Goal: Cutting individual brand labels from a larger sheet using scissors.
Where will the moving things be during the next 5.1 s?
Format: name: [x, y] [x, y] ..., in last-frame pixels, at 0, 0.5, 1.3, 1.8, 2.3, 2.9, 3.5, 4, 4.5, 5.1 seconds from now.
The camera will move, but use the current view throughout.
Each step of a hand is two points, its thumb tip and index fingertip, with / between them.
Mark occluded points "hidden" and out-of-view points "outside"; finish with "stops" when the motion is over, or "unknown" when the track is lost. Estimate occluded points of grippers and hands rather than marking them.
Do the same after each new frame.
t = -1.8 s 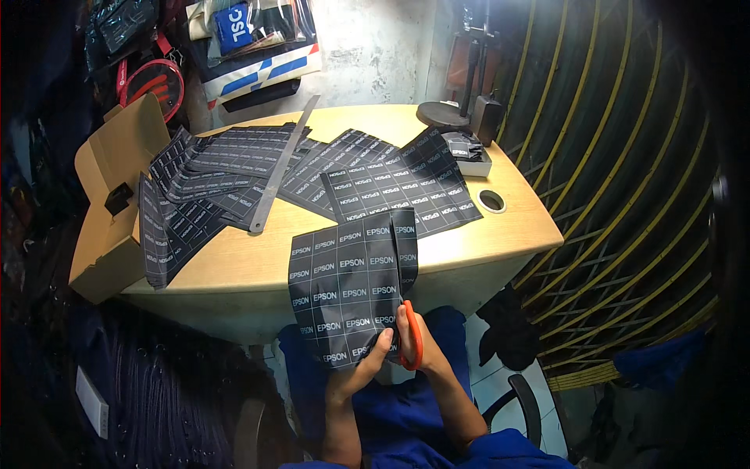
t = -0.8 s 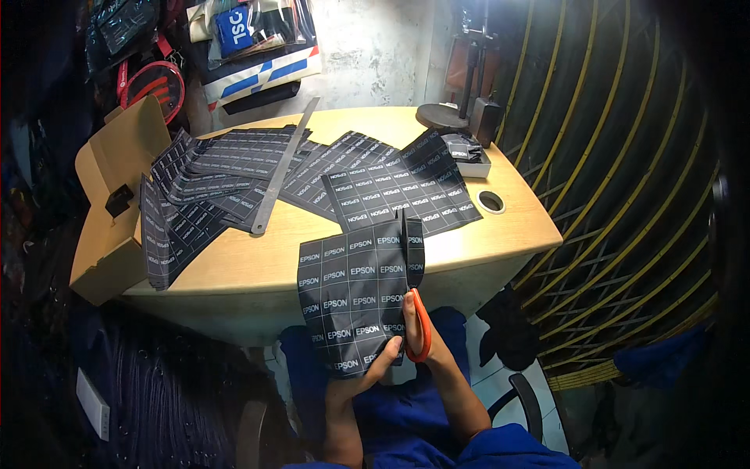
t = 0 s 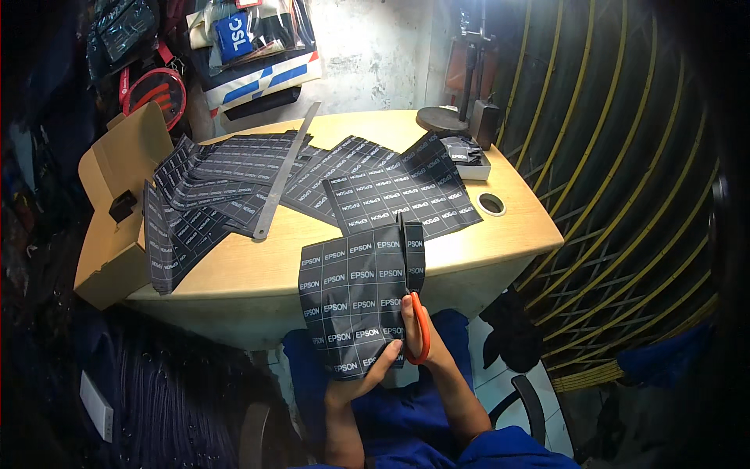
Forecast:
orange-handled scissors: [411, 293] [419, 316] [438, 363] [442, 361] [420, 356] [421, 356] [419, 357] [416, 358] stops
black EPSON label sheet: [355, 300] [355, 335] [407, 337] [416, 375] [397, 387] [391, 383] [386, 383] stops
left hand: [398, 342]/[393, 327] outside/[367, 465] [435, 308]/[422, 240] [401, 297]/[399, 291] [402, 315]/[394, 314] [402, 320]/[392, 323] [396, 322]/[390, 323] stops
right hand: [410, 294]/[403, 322] [416, 330]/[410, 347] [430, 367]/[404, 366] [422, 368]/[389, 347] [442, 382]/[396, 360] [440, 381]/[389, 356] [430, 383]/[388, 355] [414, 374]/[384, 354] [413, 376]/[381, 352] [407, 375]/[381, 360]

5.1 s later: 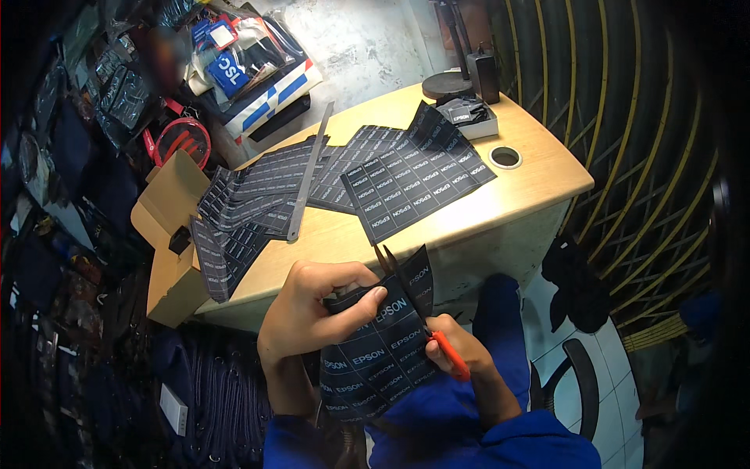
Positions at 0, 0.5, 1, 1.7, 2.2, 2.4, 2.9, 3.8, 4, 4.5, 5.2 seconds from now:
orange-handled scissors: [429, 331] [429, 341] [428, 353] [435, 345] [511, 291] [475, 309] [489, 278] [456, 290] [453, 297] [418, 333] [406, 345]
black EPSON label sheet: [375, 354] [380, 349] [388, 361] [392, 358] [364, 348] [375, 359] [309, 150] hidden hidden hidden hidden
black EPSON label strip: hidden hidden [412, 317] [416, 302] [402, 336] [414, 342] [439, 310] [417, 324] [413, 325] [379, 346] [357, 373]
left hand: [380, 296]/[375, 297] [378, 308]/[373, 293] [375, 342]/[414, 284] [376, 328]/[393, 297] [362, 354]/[374, 341] [367, 359]/[389, 346] [266, 147]/[251, 122] [407, 314]/[402, 280] [397, 313]/[386, 277] [367, 325]/[356, 297] [352, 379]/[299, 315]
right hand: [417, 346]/[404, 333] [420, 360]/[407, 343] [424, 374]/[409, 363] [436, 376]/[404, 350] [482, 343]/[473, 313] [431, 358]/[453, 338] [441, 322]/[463, 316] [419, 327]/[440, 320] [418, 327]/[439, 320] [397, 365]/[411, 348] [372, 385]/[393, 371]

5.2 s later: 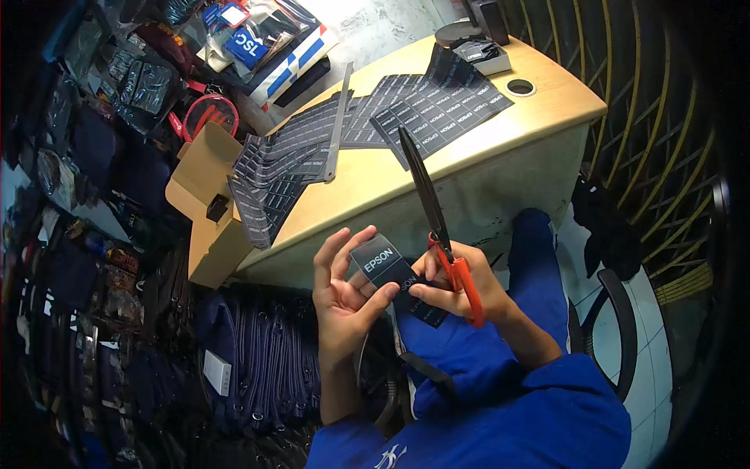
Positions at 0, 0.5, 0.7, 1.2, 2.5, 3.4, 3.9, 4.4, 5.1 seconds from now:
orange-handled scissors: [445, 250] [423, 276] [410, 301] [394, 301] [401, 262] [378, 290] [379, 283] [370, 296] [388, 303]
black EPSON label strip: [401, 281] [391, 312] [371, 330] [351, 322] [330, 316] [292, 316] [278, 325] [286, 344] [341, 348]
left hand: [396, 288]/[342, 225] [380, 326]/[337, 267] [368, 331]/[335, 282] [348, 322]/[286, 280] [339, 325]/[293, 280] [287, 315]/[226, 283] [268, 324]/[213, 299] [275, 336]/[225, 306] [355, 345]/[327, 317]
right hand: [415, 295]/[435, 278] [396, 325]/[410, 307] [382, 341]/[386, 315] [378, 341]/[380, 315] [377, 308]/[392, 298] [367, 341]/[370, 320] [369, 335]/[378, 320] [363, 342]/[370, 329] [364, 350]/[378, 336]

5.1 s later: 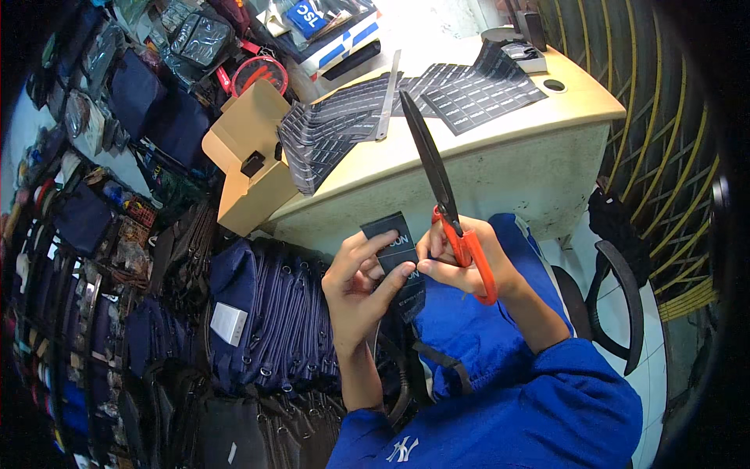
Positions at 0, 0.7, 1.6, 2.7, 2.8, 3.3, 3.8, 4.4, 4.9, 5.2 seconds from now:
orange-handled scissors: [452, 222] [472, 234] [481, 237] [473, 269] [473, 269] [473, 278] [467, 280] stops
black EPSON label strip: [400, 267] [387, 287] [420, 281] [376, 293] [378, 294] [382, 301] stops
left hand: [411, 269]/[390, 234] [402, 298]/[371, 238] [430, 299]/[418, 253] [394, 309]/[363, 245] [392, 312]/[363, 250] [393, 316]/[371, 254] stops
right hand: [423, 269]/[439, 256] [485, 302]/[454, 243] [443, 265]/[455, 248] [516, 320]/[503, 272] [515, 317]/[505, 273] [518, 322]/[500, 278] [512, 320]/[504, 281] [510, 323]/[486, 288] stops

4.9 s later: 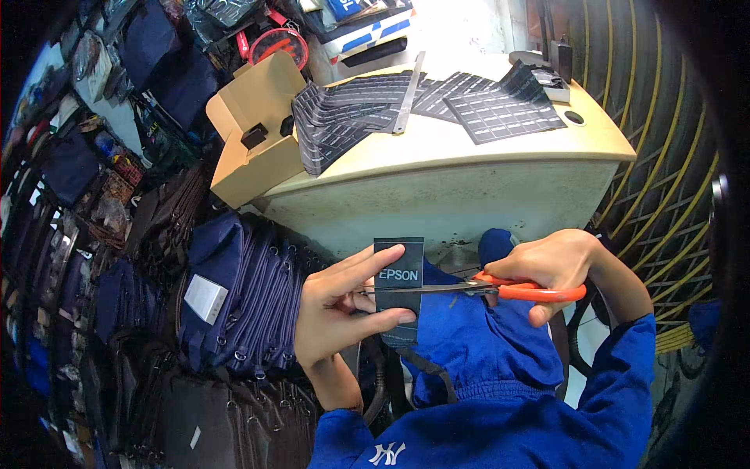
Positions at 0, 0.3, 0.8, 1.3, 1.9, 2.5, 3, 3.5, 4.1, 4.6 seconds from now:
orange-handled scissors: [480, 287] [480, 287] [479, 287] [479, 288] [482, 287] [482, 286] [482, 286] [481, 281] [488, 216] [475, 176]
black EPSON label strip: [398, 294] [398, 294] [397, 294] [397, 294] [399, 295] [398, 295] [398, 293] [397, 293] [411, 311] [434, 300]
single black EPSON label: hidden hidden hidden hidden hidden hidden hidden [395, 255] [408, 233] [442, 217]
left hand: [407, 315]/[397, 245] [404, 315]/[397, 246] [405, 313]/[397, 245] [404, 313]/[395, 247] [405, 315]/[399, 249] [408, 316]/[399, 247] [405, 313]/[396, 247] [405, 311]/[393, 242] [420, 311]/[400, 225] [442, 297]/[427, 219]
right hand: [526, 333]/[498, 299] [524, 332]/[498, 300] [512, 327]/[504, 301] [502, 311]/[511, 299] [505, 313]/[516, 297] [505, 312]/[519, 295] [506, 312]/[511, 299] [501, 305]/[514, 292] [489, 269]/[489, 252] [457, 222]/[461, 209]

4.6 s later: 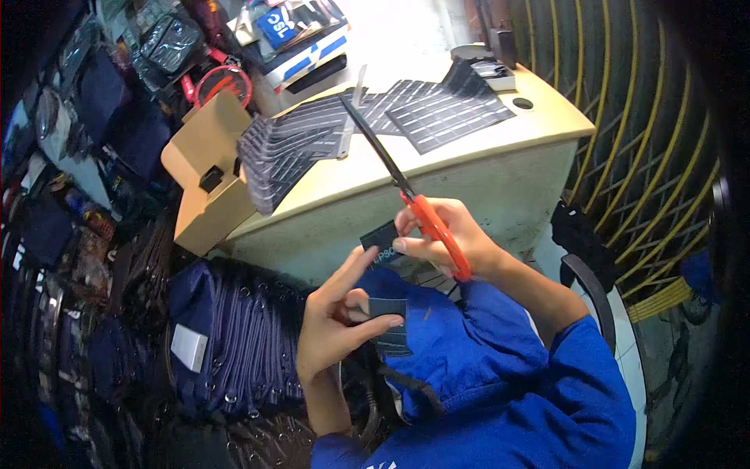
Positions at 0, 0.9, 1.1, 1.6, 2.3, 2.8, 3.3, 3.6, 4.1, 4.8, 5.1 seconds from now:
orange-handled scissors: [409, 195] [500, 51] [509, 62] [405, 202] [378, 243] [430, 240] [448, 297] [449, 308] [439, 312] stops
black EPSON label strip: [389, 326] [368, 301] [366, 297] [351, 289] [349, 299] [329, 313] [341, 322] [353, 337] [360, 337] stops
left hand: [397, 321]/[368, 248] [375, 309]/[354, 251] [374, 302]/[343, 247] [349, 281]/[295, 259] [366, 308]/[333, 265] [351, 325]/[313, 274] [362, 343]/[329, 280] [371, 364]/[347, 294] [376, 362]/[356, 293] stops
right hand: [397, 246]/[401, 231] [494, 62]/[499, 65] [502, 68]/[505, 69] [397, 259]/[396, 238] [358, 292]/[364, 273] [436, 290]/[409, 264] [483, 339]/[465, 304] [483, 344]/[467, 310] [471, 344]/[467, 312] stops

